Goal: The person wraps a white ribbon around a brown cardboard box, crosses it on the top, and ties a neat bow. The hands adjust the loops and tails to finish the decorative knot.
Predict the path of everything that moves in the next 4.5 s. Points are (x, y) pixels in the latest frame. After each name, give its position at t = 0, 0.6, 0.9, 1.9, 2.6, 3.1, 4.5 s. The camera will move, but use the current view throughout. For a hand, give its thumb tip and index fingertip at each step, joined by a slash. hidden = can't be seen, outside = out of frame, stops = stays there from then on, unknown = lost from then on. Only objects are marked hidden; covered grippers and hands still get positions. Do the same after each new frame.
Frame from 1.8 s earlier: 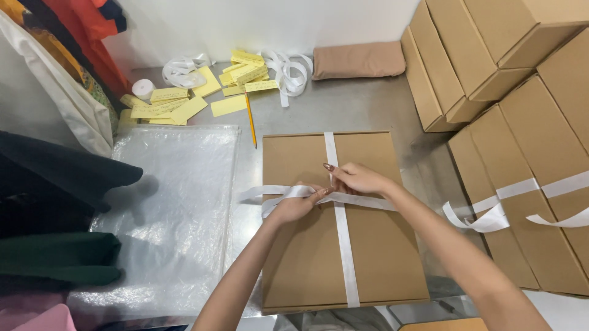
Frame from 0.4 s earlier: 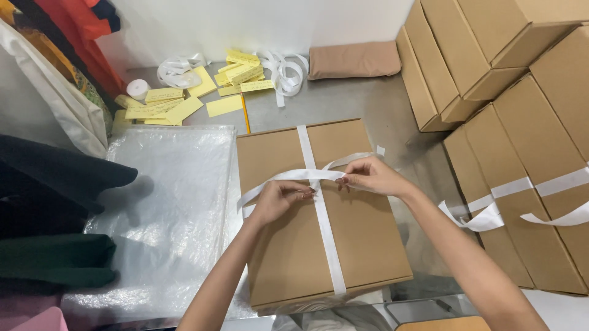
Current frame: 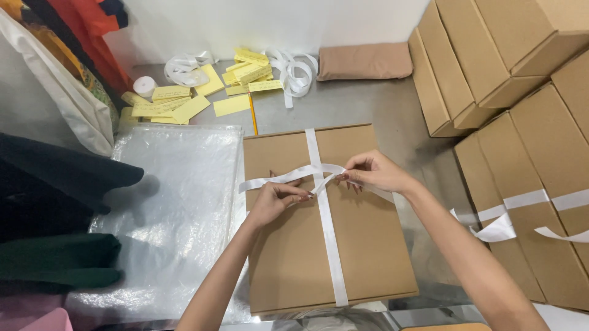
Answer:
white satin ribbon: (319, 180) (316, 175) (315, 177) (321, 187) (319, 188) (320, 186) (328, 190)
left hand: (307, 200)/(311, 191) (305, 203)/(297, 189) (306, 201)/(304, 195) (320, 185)/(304, 172) (315, 188)/(302, 167) (312, 185)/(313, 188) (302, 168)/(295, 179)
right hand: (340, 175)/(340, 178) (339, 167)/(339, 170) (340, 166)/(338, 169) (259, 182)/(257, 179) (335, 185)/(327, 188) (329, 168)/(314, 168) (352, 224)/(352, 228)

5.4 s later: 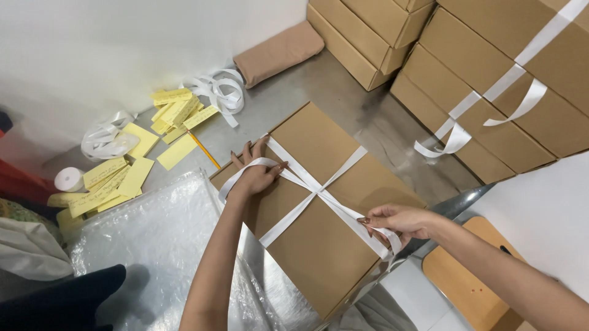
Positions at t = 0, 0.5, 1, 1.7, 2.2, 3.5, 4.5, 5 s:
brown cardboard box: (318, 204) (327, 194) (334, 175) stops
white satin ribbon: (318, 190) (330, 181) (330, 170) (331, 164) (334, 164) (331, 163) (337, 167) (337, 168)
left hand: (284, 166)/(280, 159) (290, 173)/(287, 175) (297, 189)/(275, 187) (295, 171)/(310, 179) (339, 165)/(327, 177) (332, 167)/(327, 175) (340, 163)/(325, 170) (343, 159)/(326, 166)
right hand: (361, 223)/(367, 235) (385, 192)/(384, 199) (369, 142)/(370, 148) (366, 132)/(367, 136) (362, 127)/(362, 131) (349, 175)/(345, 162) (406, 179)/(411, 183) (371, 175)/(369, 157)

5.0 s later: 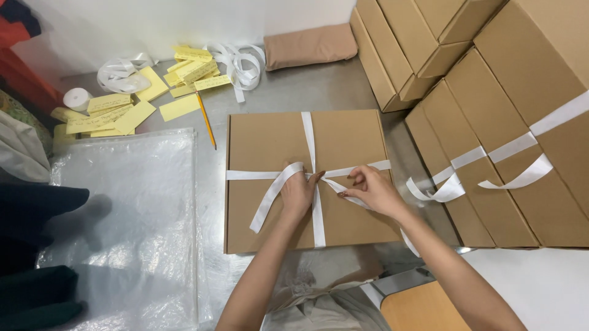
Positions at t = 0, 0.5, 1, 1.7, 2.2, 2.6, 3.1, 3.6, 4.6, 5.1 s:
white satin ribbon: (316, 176) (314, 175) (309, 172) (308, 174) (307, 177) (306, 177) (305, 173) (305, 164) (309, 163) (307, 168)
left hand: (323, 169)/(306, 171) (295, 163)/(298, 170) (291, 173)/(301, 182) (258, 186)/(274, 189) (294, 204)/(280, 190) (290, 195)/(278, 197) (278, 191)/(278, 199) (308, 136)/(312, 145) (302, 144)/(302, 161) (264, 212)/(262, 216)
right hand: (346, 195)/(351, 177) (337, 189)/(340, 192) (306, 150)/(311, 156) (299, 154)/(300, 152) (299, 155)/(298, 152) (298, 157)/(296, 153) (297, 155)/(296, 150) (291, 173)/(291, 166) (304, 154)/(302, 151) (299, 150)/(299, 148)

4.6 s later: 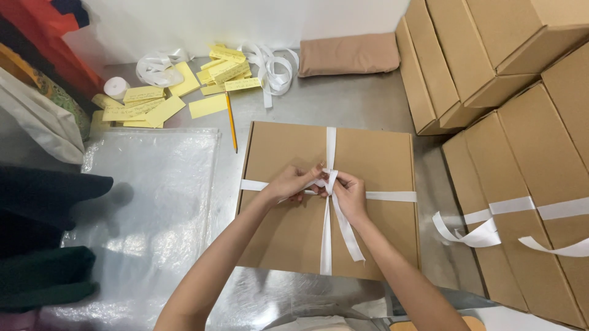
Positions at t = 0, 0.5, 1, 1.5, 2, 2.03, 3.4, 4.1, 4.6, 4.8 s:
white satin ribbon: (329, 185) (326, 192) (326, 188) (327, 186) (323, 185) (323, 185) (322, 189) (328, 198) stops
left hand: (325, 166)/(323, 181) (275, 230)/(273, 234) (327, 199)/(315, 188) (312, 180)/(316, 181) (305, 169)/(305, 177) (308, 172)/(308, 180) (306, 175)/(310, 179) (306, 176)/(312, 185) (314, 178)/(313, 182) (313, 177)/(310, 182)
right hand: (326, 175)/(324, 171) (321, 172)/(321, 169) (317, 173)/(320, 167) (318, 176)/(319, 170) (317, 184)/(316, 176) (318, 185)/(316, 176) (325, 187)/(325, 179) (345, 191)/(346, 184) (339, 192)/(333, 182) (344, 189)/(338, 175)

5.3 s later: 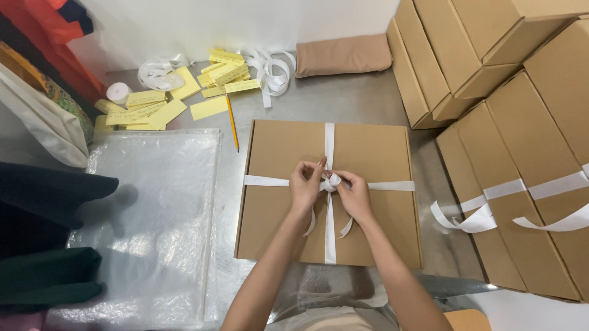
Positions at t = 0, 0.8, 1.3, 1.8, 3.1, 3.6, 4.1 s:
left hand: (323, 166)/(321, 167) (322, 165)/(327, 170) (326, 166)/(326, 161) (329, 180)/(327, 170) (321, 189)/(322, 171) (318, 188)/(322, 178) (315, 181)/(316, 159)
right hand: (331, 176)/(326, 170) (338, 173)/(332, 165) (343, 171)/(343, 179) (345, 169)/(345, 174) (353, 176)/(351, 168) (350, 173)/(344, 177) (346, 171)/(338, 169)

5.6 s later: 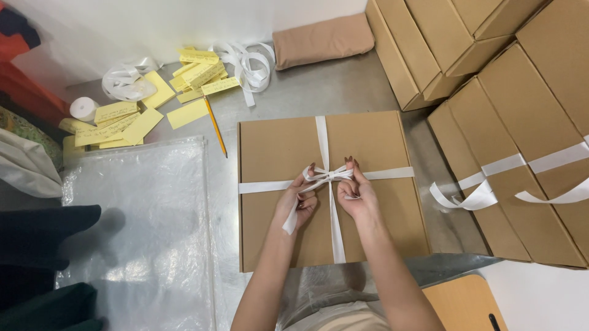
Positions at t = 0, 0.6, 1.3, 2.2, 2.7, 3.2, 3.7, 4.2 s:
left hand: (313, 184)/(314, 165) (312, 187)/(316, 165) (310, 182)/(310, 160) (313, 185)/(306, 157) (309, 188)/(301, 155) (312, 193)/(303, 157) (318, 196)/(303, 159) (318, 193)/(303, 160)
right hand: (352, 165)/(350, 160) (353, 162)/(346, 158) (345, 164)/(345, 150) (348, 172)/(350, 145) (349, 181)/(349, 147) (349, 180)/(350, 146) (347, 185)/(348, 148) (347, 190)/(351, 148)

